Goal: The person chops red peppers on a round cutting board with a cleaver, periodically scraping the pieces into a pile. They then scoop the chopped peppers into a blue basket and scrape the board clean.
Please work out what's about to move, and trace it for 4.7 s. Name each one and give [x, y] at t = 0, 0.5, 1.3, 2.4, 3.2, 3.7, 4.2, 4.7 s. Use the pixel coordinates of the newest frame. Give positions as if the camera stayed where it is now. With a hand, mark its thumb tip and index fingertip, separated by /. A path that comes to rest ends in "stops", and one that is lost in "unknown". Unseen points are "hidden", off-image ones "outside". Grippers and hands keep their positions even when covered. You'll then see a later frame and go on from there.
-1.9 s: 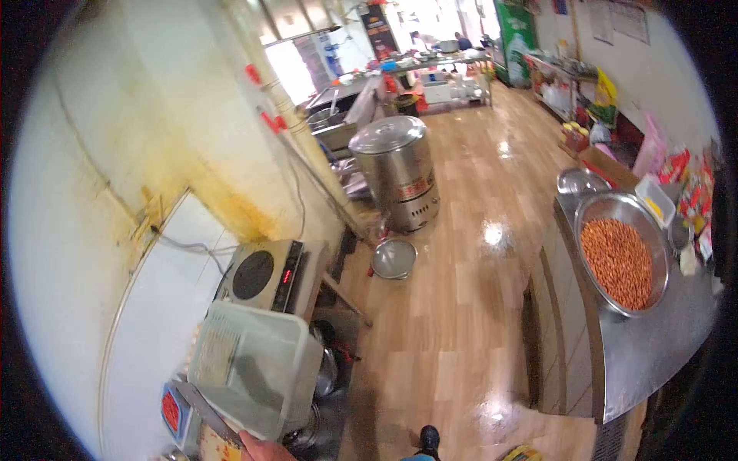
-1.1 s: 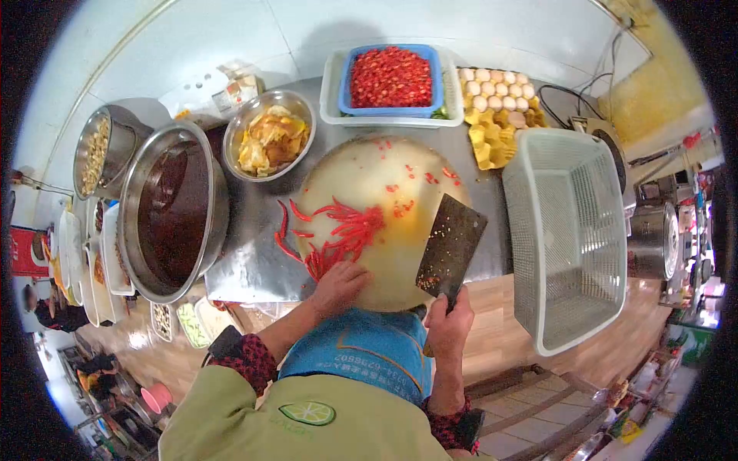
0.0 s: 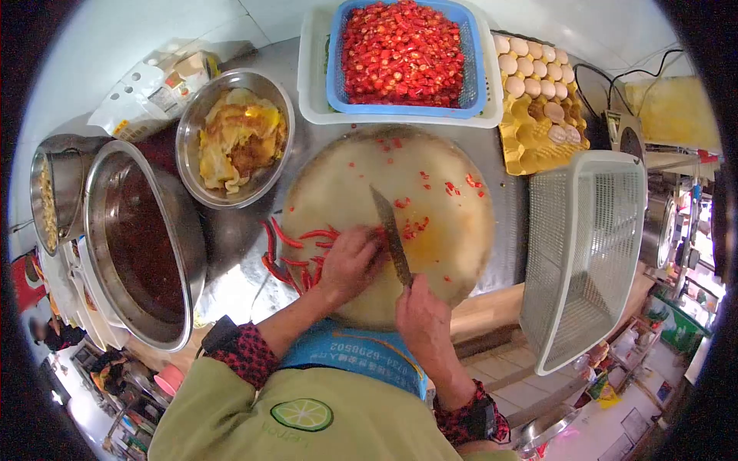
steel cleaver: [390, 230] [369, 210] [367, 211] [377, 211] [406, 221] [410, 225] [379, 230] [371, 225]
left hand: [380, 255]/[379, 239] [377, 259]/[380, 240] [375, 259]/[377, 243] [375, 263]/[376, 247] [380, 279]/[368, 236] [375, 265]/[378, 237] stops
right hand: [406, 293]/[410, 288] [387, 277]/[395, 270] [391, 272]/[398, 268] [399, 272]/[406, 269] [412, 270]/[424, 266] [417, 279]/[428, 272] [398, 290]/[406, 287] [389, 282]/[397, 281]

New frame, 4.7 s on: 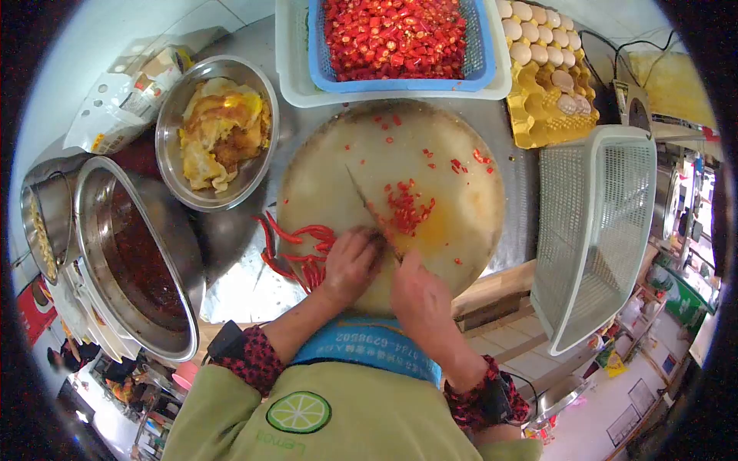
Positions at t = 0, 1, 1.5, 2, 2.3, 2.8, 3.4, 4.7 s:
steel cleaver: [372, 212] [395, 215] [391, 208] [409, 205] [387, 231] [380, 207] [395, 208] [364, 215]
bunch of whole red chili peppers: [360, 244] [371, 242] [365, 245] [367, 250] [375, 255] [371, 256] [371, 261] [360, 249]
left hand: [376, 257]/[379, 241] [380, 253]/[381, 234] [378, 252]/[384, 237] [382, 249]/[384, 240] [372, 254]/[372, 243] [372, 251]/[374, 240] [381, 271]/[378, 244] [375, 259]/[378, 248]
right hand: [397, 273]/[405, 271] [418, 282]/[427, 280] [413, 270]/[422, 270] [421, 262]/[430, 260] [413, 289]/[422, 290] [403, 269]/[411, 267] [412, 259]/[421, 256] [396, 272]/[405, 272]

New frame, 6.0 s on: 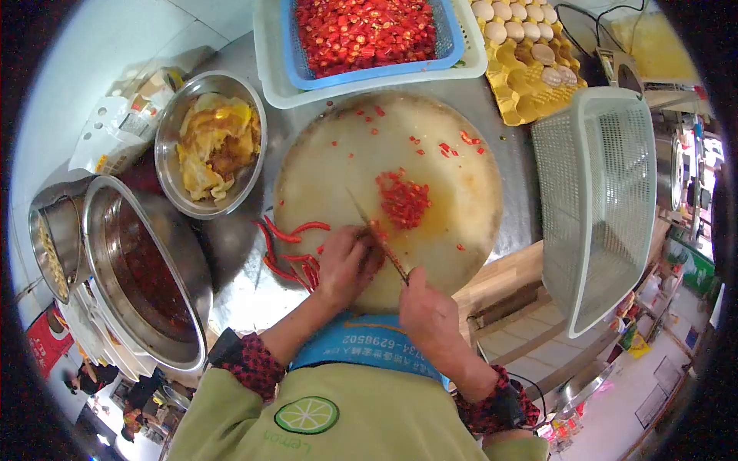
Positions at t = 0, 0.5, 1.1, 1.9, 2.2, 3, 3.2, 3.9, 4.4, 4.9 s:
steel cleaver: [375, 233] [376, 201] [389, 201] [361, 204] [397, 197] [384, 210] [371, 218] [366, 194] [412, 203] [386, 206]
bunch of whole red chili peppers: [363, 244] [366, 241] [363, 247] [366, 257] [365, 250] [371, 234] [362, 238] [365, 235] [381, 232] [378, 230]
left hand: [373, 253]/[370, 241] [376, 252]/[373, 237] [375, 256]/[373, 246] [374, 264]/[371, 245] [375, 258]/[378, 235] [371, 255]/[376, 238] [372, 258]/[374, 241] [370, 254]/[378, 241] [387, 248]/[394, 231] [387, 248]/[392, 231]
right hand: [406, 290]/[413, 289] [401, 262]/[410, 262] [409, 254]/[418, 254] [393, 255]/[404, 253] [416, 248]/[425, 242] [416, 269]/[421, 263] [409, 273]/[414, 268] [397, 253]/[408, 250] [430, 261]/[440, 256] [412, 267]/[420, 264]

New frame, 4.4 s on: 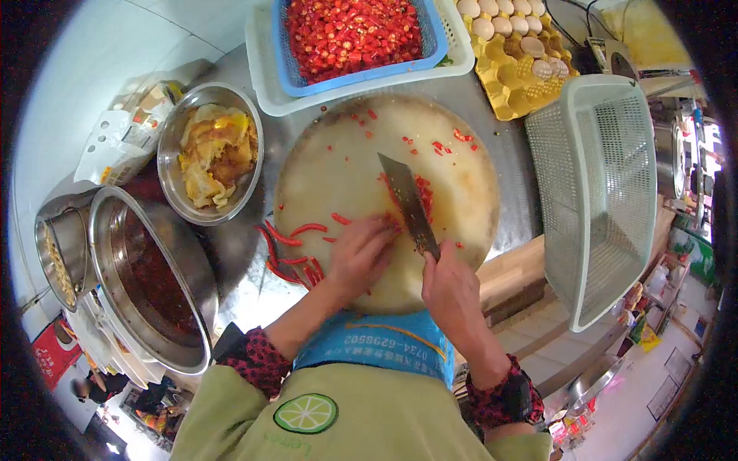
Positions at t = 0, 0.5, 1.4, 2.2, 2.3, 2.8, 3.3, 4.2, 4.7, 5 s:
steel cleaver: [407, 202] [382, 206] [407, 201] [385, 216] [378, 219] [402, 198] [434, 200] [389, 217] [376, 191] [365, 205]
bunch of whole red chili peppers: [378, 232] [375, 230] [372, 236] [373, 236] [370, 236] [366, 236] [370, 235] [372, 230] [371, 226] [362, 231]
pile of chopped red pepper: [423, 198] [423, 198] [423, 198] [423, 198] [423, 198] [424, 203] [402, 198] stops
left hand: [385, 248]/[390, 230] [386, 248]/[389, 230] [378, 246]/[377, 230] [383, 251]/[382, 237] [381, 248]/[382, 234] [392, 264]/[363, 222] [390, 263]/[393, 239] [372, 245]/[372, 228] stops
right hand: [426, 258]/[437, 253] [410, 265]/[417, 262] [423, 256]/[435, 254] [412, 268]/[424, 263] [406, 267]/[417, 261] [412, 248]/[423, 243] [437, 255]/[449, 247] [410, 277]/[420, 273] [399, 251]/[410, 245] [394, 265]/[403, 258]

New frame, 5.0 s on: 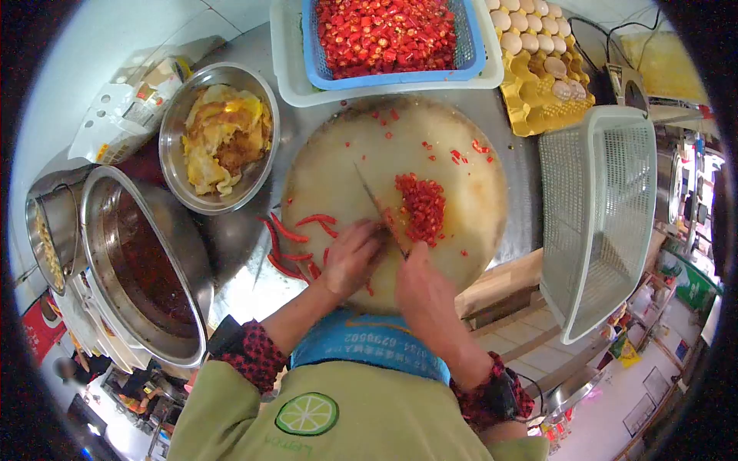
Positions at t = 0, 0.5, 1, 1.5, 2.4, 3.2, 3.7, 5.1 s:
steel cleaver: [379, 207] [368, 203] [422, 206] [401, 196] [397, 224] [400, 226] [388, 198] [404, 203]
bunch of whole red chili peppers: [372, 233] [371, 232] [396, 229] [392, 227] [388, 233] [386, 235] [385, 234] [354, 244]
pile of chopped red pepper: [421, 207] [421, 207] [445, 205] [434, 206] stops
left hand: [380, 252]/[382, 236] [381, 252]/[384, 237] [404, 246]/[408, 233] [396, 251]/[399, 238] [388, 252]/[394, 242] [386, 248]/[391, 234] [384, 256]/[390, 243] [347, 242]/[359, 231]
right hand: [404, 270]/[414, 264] [399, 260]/[407, 255] [436, 267]/[447, 262] [423, 255]/[434, 254] [427, 277]/[435, 275] [425, 279]/[436, 277] [412, 254]/[426, 251] [425, 258]/[435, 253]

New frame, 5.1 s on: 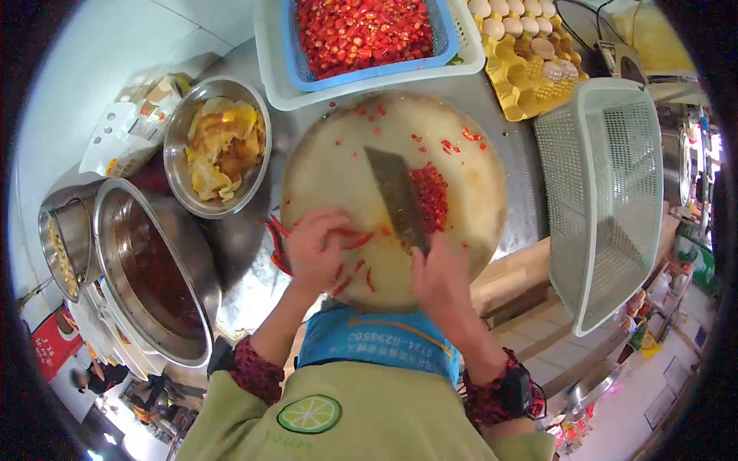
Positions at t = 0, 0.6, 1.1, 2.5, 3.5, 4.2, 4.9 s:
steel cleaver: [395, 196] [408, 206] [381, 216] [356, 211] [376, 196] [376, 221] [368, 215]
bunch of whole red chili peppers: [348, 239] [358, 234] [367, 233] [354, 233] [372, 232] [370, 234] [362, 239]
left hand: [342, 238]/[352, 225] [362, 247]/[363, 218] [364, 249]/[369, 228] [361, 245]/[362, 237] [371, 248]/[379, 232] [369, 247]/[376, 238] [357, 255]/[362, 241]
right hand: [420, 249]/[431, 244] [421, 252]/[431, 248] [409, 274]/[417, 267] [389, 265]/[398, 261] [402, 251]/[414, 249] [400, 268]/[412, 262] [394, 273]/[408, 267]

